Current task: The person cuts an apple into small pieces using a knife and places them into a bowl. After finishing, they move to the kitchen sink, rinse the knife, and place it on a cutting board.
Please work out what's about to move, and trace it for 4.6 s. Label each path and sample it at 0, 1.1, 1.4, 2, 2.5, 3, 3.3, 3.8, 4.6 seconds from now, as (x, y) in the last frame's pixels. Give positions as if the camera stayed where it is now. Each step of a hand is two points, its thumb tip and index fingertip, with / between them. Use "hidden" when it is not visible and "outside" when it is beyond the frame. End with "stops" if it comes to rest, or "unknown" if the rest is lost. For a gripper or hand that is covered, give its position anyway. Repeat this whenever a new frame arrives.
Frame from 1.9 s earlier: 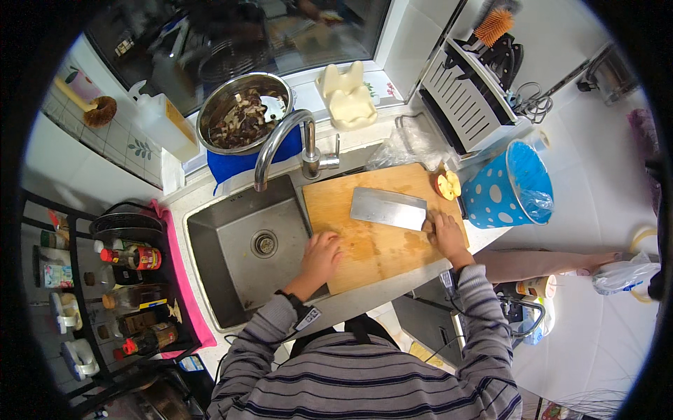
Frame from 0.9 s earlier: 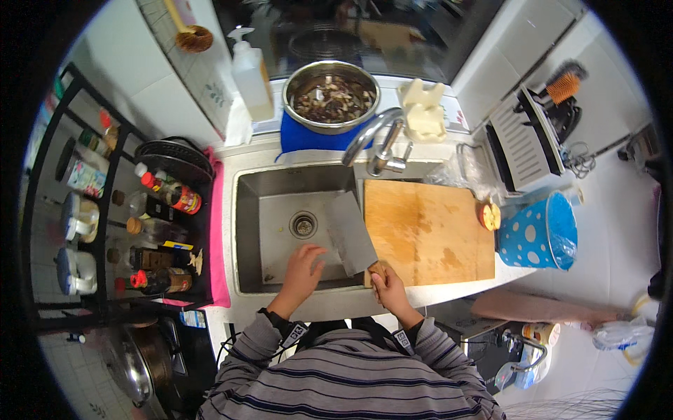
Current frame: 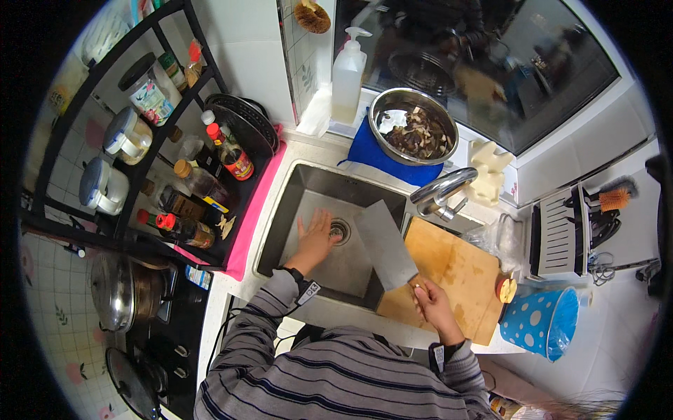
steel cleaver with wooden handle: (387, 248) (438, 263) (438, 263) (438, 263) (439, 271) (437, 274) (488, 269) (492, 135) (462, 129)
left hand: (339, 239)/(332, 215) (354, 218)/(371, 225) (371, 218)/(384, 220) (357, 221)/(362, 216) (330, 223)/(333, 214) (329, 255)/(330, 241) (330, 259)/(327, 248) (333, 253)/(331, 242) (332, 252)/(329, 241)
right hand: (418, 291)/(417, 282) (453, 229)/(459, 208) (459, 230)/(467, 214) (457, 214)/(465, 204) (462, 290)/(467, 286) (453, 312)/(460, 303) (502, 315)/(513, 307) (528, 181)/(535, 174) (498, 161)/(502, 155)

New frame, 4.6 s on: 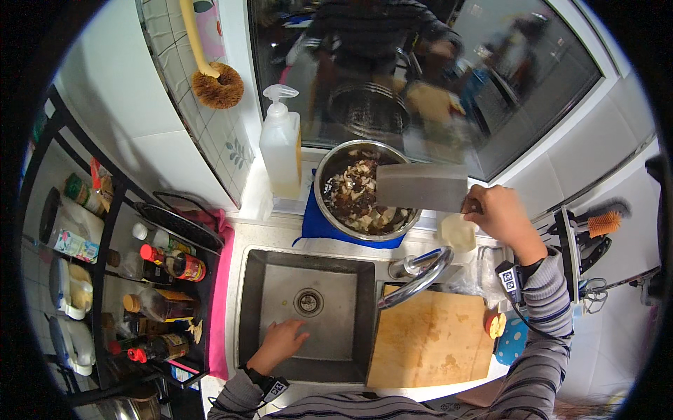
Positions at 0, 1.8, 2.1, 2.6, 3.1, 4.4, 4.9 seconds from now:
steel cleaver with wooden handle: (425, 188) (384, 177) (401, 175) (417, 178) (483, 270) (439, 328) (439, 328)
steel bowl of soaking mushrooms: (367, 191) (367, 191) (367, 191) (370, 191) (369, 189) (368, 191) (375, 178)
left hand: (307, 336)/(302, 323) (315, 335)/(310, 325) (318, 306)/(319, 297) (344, 223)/(331, 208) (311, 239)/(309, 226) (323, 203)/(320, 198) (317, 195)/(317, 185)
right hand: (470, 217)/(474, 209) (425, 199)/(430, 192) (442, 193)/(446, 183) (464, 209)/(470, 199) (495, 324)/(506, 321) (421, 198)/(417, 201) (434, 184)/(431, 186)

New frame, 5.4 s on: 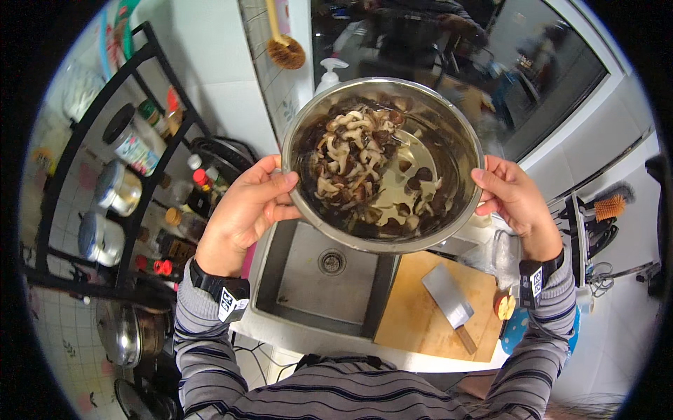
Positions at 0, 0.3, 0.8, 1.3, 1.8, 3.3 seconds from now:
steel bowl of soaking mushrooms: (382, 165) (332, 245) (317, 275) (327, 275) (328, 274) (332, 271)
left hand: (292, 173)/(300, 163) (248, 253)/(255, 236) (270, 287)/(271, 275) (287, 277)/(288, 271) (291, 274)/(291, 270) (298, 268)/(298, 266)
right hand: (473, 169)/(465, 174) (424, 246)/(419, 249) (370, 284)/(370, 285) (363, 289)/(363, 287) (357, 293)/(358, 291) (357, 291)/(360, 289)

